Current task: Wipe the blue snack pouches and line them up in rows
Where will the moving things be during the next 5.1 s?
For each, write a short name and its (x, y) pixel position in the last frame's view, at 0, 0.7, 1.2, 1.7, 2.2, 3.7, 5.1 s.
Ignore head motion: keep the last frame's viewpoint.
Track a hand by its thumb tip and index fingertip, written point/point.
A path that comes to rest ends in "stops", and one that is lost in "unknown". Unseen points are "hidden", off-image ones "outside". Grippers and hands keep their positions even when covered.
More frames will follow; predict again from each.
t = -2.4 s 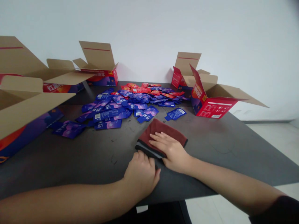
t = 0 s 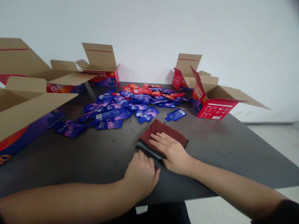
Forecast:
folded maroon cloth: (162, 138) (164, 137) (167, 133) (167, 129) (161, 142) (164, 138) (178, 127)
blue snack pouch: hidden hidden (154, 148) (156, 145) hidden hidden (164, 146)
left hand: (157, 168)/(150, 155) (157, 168)/(149, 152) (157, 167)/(149, 152) (157, 167)/(149, 151) (157, 168)/(149, 154) (156, 168)/(149, 152) (158, 153)/(151, 147)
right hand: (166, 150)/(153, 136) (167, 149)/(155, 136) (167, 148)/(156, 134) (166, 148)/(155, 134) (165, 151)/(153, 137) (168, 149)/(154, 136) (185, 132)/(181, 131)

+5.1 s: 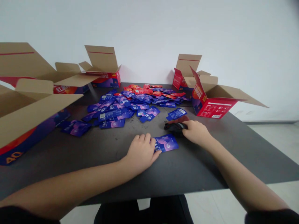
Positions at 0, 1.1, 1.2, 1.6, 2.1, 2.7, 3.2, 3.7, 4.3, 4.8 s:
folded maroon cloth: (178, 126) (174, 126) (168, 141) (165, 140) (170, 128) (164, 138) (168, 133) (167, 132) (164, 139) (175, 128)
blue snack pouch: (165, 144) (165, 145) (164, 145) (161, 145) (157, 144) (155, 145) (154, 146) (155, 146) (157, 143) (159, 141)
left hand: (159, 151)/(152, 145) (158, 172)/(156, 153) (159, 171)/(156, 155) (157, 172)/(153, 157) (157, 171)/(152, 151) (157, 172)/(151, 157) (157, 172)/(151, 153) (158, 172)/(151, 155) (158, 172)/(152, 154) (158, 171)/(152, 149)
right hand: (185, 130)/(181, 130) (177, 135)/(174, 129) (169, 147)/(165, 144) (166, 149)/(156, 142) (166, 146)/(156, 134) (164, 151)/(152, 140) (165, 148)/(154, 137) (167, 147)/(155, 137) (165, 150)/(153, 139) (168, 145)/(158, 134)

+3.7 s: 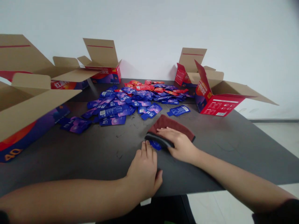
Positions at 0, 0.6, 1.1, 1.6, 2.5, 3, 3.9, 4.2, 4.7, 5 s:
folded maroon cloth: (170, 130) (166, 137) (178, 126) (168, 135) (170, 137) (180, 127) (169, 138) (169, 137) (184, 123) (192, 119)
blue snack pouch: (156, 144) (158, 142) (160, 139) hidden hidden (162, 139) hidden hidden (165, 134) (167, 123)
left hand: (159, 171)/(152, 153) (159, 171)/(153, 152) (159, 170)/(153, 147) (159, 171)/(153, 150) (159, 170)/(153, 149) (159, 170)/(153, 148) (159, 170)/(153, 150) (159, 171)/(153, 149) (169, 164)/(163, 140) (179, 149)/(167, 125)
right hand: (169, 146)/(156, 135) (167, 148)/(155, 137) (170, 143)/(159, 132) (169, 146)/(156, 135) (172, 149)/(159, 137) (174, 144)/(163, 136) (170, 150)/(156, 142) (170, 147)/(156, 137) (178, 130)/(170, 124) (182, 124)/(180, 118)

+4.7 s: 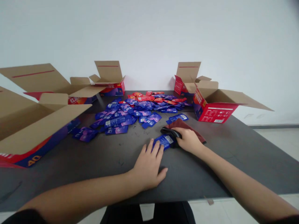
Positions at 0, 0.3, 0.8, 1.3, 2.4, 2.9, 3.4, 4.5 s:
folded maroon cloth: (181, 131) (191, 127) (193, 127) (192, 126) (192, 127) (191, 127) (190, 128) (168, 135)
blue snack pouch: (164, 142) (166, 131) (167, 117) hidden hidden hidden hidden hidden
blue snack pouch: (86, 134) (86, 134) (86, 134) (80, 133) (121, 143) (121, 143) (129, 145) (160, 146)
open red and blue cardboard box: (35, 132) (35, 132) (35, 132) (35, 132) hidden outside hidden hidden
left hand: (168, 170)/(163, 148) (177, 156)/(167, 133) (162, 118)/(162, 112) (98, 125)/(93, 123) unknown
right hand: (176, 138)/(168, 132) (181, 132)/(179, 126) (186, 129)/(182, 124) (185, 130)/(183, 126) (185, 130)/(183, 127) (185, 131)/(183, 128) (187, 130)/(184, 125) (165, 145)/(156, 139)

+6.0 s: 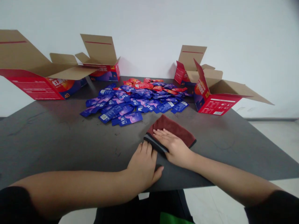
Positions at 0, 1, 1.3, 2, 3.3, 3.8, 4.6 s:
folded maroon cloth: (170, 133) (178, 125) (176, 125) (172, 128) (170, 130) (165, 125) (167, 133)
blue snack pouch: hidden (159, 136) (159, 137) (155, 141) (156, 143) (159, 137) hidden
right hand: (167, 145)/(154, 133) (170, 139)/(159, 126) (169, 140)/(157, 128) (168, 141)/(156, 129) (166, 146)/(160, 129) (169, 135)/(165, 129) (165, 144)/(156, 133)

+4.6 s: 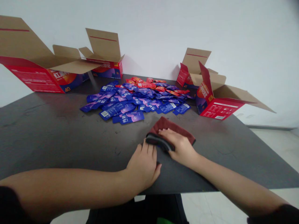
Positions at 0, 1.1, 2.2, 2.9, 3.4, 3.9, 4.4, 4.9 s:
folded maroon cloth: (170, 133) (171, 126) (175, 125) (169, 134) (176, 123) (168, 135) (173, 128) (172, 126)
right hand: (168, 145)/(158, 133) (168, 140)/(159, 130) (169, 139)/(160, 128) (166, 143)/(155, 133) (168, 139)/(159, 127) (167, 146)/(154, 134) (168, 140)/(159, 128) (168, 140)/(158, 129)

